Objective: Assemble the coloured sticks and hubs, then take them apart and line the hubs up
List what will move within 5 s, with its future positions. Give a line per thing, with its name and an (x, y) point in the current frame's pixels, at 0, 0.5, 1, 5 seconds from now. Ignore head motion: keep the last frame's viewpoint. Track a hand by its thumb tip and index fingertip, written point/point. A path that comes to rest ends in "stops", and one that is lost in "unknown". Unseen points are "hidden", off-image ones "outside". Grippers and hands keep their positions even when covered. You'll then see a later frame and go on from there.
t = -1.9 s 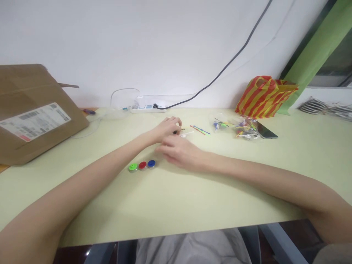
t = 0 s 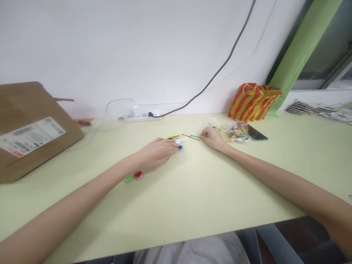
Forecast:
blue stick: (195, 136) (192, 132) (180, 143) (176, 146)
left hand: (172, 154)/(182, 153) (169, 157)/(180, 152) (174, 163)/(182, 157) unknown
right hand: (201, 137)/(200, 139) (196, 135)/(194, 136) (183, 144)/(182, 146) (187, 146)/(179, 148)

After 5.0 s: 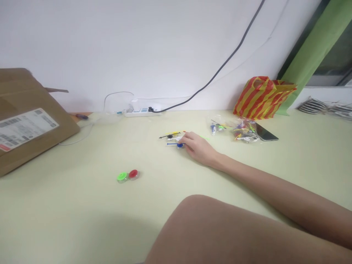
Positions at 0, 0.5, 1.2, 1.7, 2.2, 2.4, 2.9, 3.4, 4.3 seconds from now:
red round hub: (133, 174) (133, 174) (133, 174) (165, 163) (181, 158) stops
red stick: (185, 131) (185, 131) (185, 131) (185, 131) (185, 131) (185, 131) (185, 131) (185, 131) (198, 141)
right hand: (188, 144)/(179, 147) (188, 145)/(179, 146) (189, 147)/(178, 148) (187, 147)/(179, 149) (188, 155)/(179, 150) (192, 153)/(178, 147) (205, 137)/(199, 136) (209, 134)/(205, 136) (201, 138)/(200, 141)

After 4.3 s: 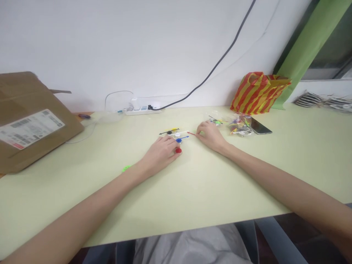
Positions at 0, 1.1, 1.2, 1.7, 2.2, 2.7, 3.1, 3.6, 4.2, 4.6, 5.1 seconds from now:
red stick: (193, 134) hidden hidden (168, 142) (170, 142) (173, 148) (176, 151) (178, 150) (176, 146) (174, 144) (172, 146)
left hand: (180, 152)/(179, 153) (176, 148)/(176, 151) (176, 149)/(176, 152) (171, 147)/(171, 151) (173, 147)/(172, 150) (174, 148)/(174, 151) (175, 152)/(175, 152) (173, 145)/(176, 147) (175, 147)/(175, 150) stops
right hand: (198, 134)/(198, 137) (181, 148)/(179, 154) (181, 148)/(179, 155) (183, 147)/(178, 153) (182, 146)/(180, 148) (182, 147)/(179, 149) (183, 148)/(181, 151) (183, 147)/(181, 147) (183, 148)/(181, 149) (182, 149)/(181, 150) (182, 151)/(180, 152)

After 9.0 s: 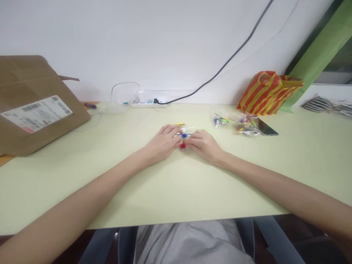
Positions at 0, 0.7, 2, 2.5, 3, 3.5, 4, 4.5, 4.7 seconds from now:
red round hub: (183, 146) (182, 146) (183, 145) (182, 137) stops
green round hub: hidden hidden hidden hidden hidden (131, 161) (131, 161) (172, 158) (188, 154)
red stick: (184, 144) (186, 145) (190, 142) (189, 137) (184, 138) (188, 137) stops
left hand: (181, 142)/(180, 145) (180, 142)/(180, 145) (179, 144)/(180, 146) (175, 138)/(179, 140) (165, 130)/(169, 131) (144, 129)/(146, 124) (136, 149)/(142, 139) (173, 158)/(172, 161) (191, 157)/(187, 158)
right hand: (187, 144)/(184, 146) (186, 145)/(182, 147) (186, 144)/(186, 146) (189, 138)/(187, 140) (190, 137)/(187, 139) (195, 133)/(190, 132) (203, 129)/(202, 125) (207, 131)/(205, 133) (211, 130)/(210, 132)

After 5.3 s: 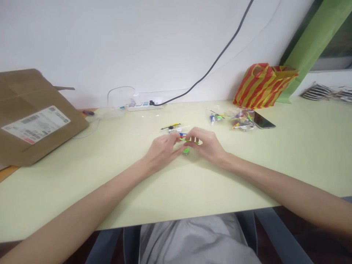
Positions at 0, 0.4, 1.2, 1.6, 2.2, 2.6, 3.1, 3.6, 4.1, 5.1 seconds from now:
green round hub: (186, 151) (186, 151) (186, 151) (186, 150) (185, 152) (183, 152) (183, 152) (183, 147) stops
green stick: (190, 142) (190, 143) (187, 147) (187, 148) (188, 151) (189, 150) (178, 152) (179, 150) (179, 150) (176, 152)
clear plastic bag: (150, 120) (150, 120) (150, 120) (150, 120) (150, 120) (150, 120) (150, 120) (150, 120) (146, 126) (170, 126)
left hand: (186, 148)/(180, 142) (183, 145)/(182, 147) (182, 149)/(185, 151) (181, 148)/(181, 150) (177, 150)/(178, 150) (176, 151)/(176, 152) (154, 129)/(156, 133) (144, 129)/(144, 130) (146, 132)/(143, 124) (158, 132)/(162, 113)
right hand: (185, 141)/(188, 144) (185, 145)/(185, 147) (187, 148)/(186, 152) (188, 148)/(187, 151) (191, 151)/(191, 156) (189, 151)/(189, 155) (187, 148)/(187, 154) (188, 143)/(184, 147) (188, 144)/(180, 145) (183, 149)/(178, 148)

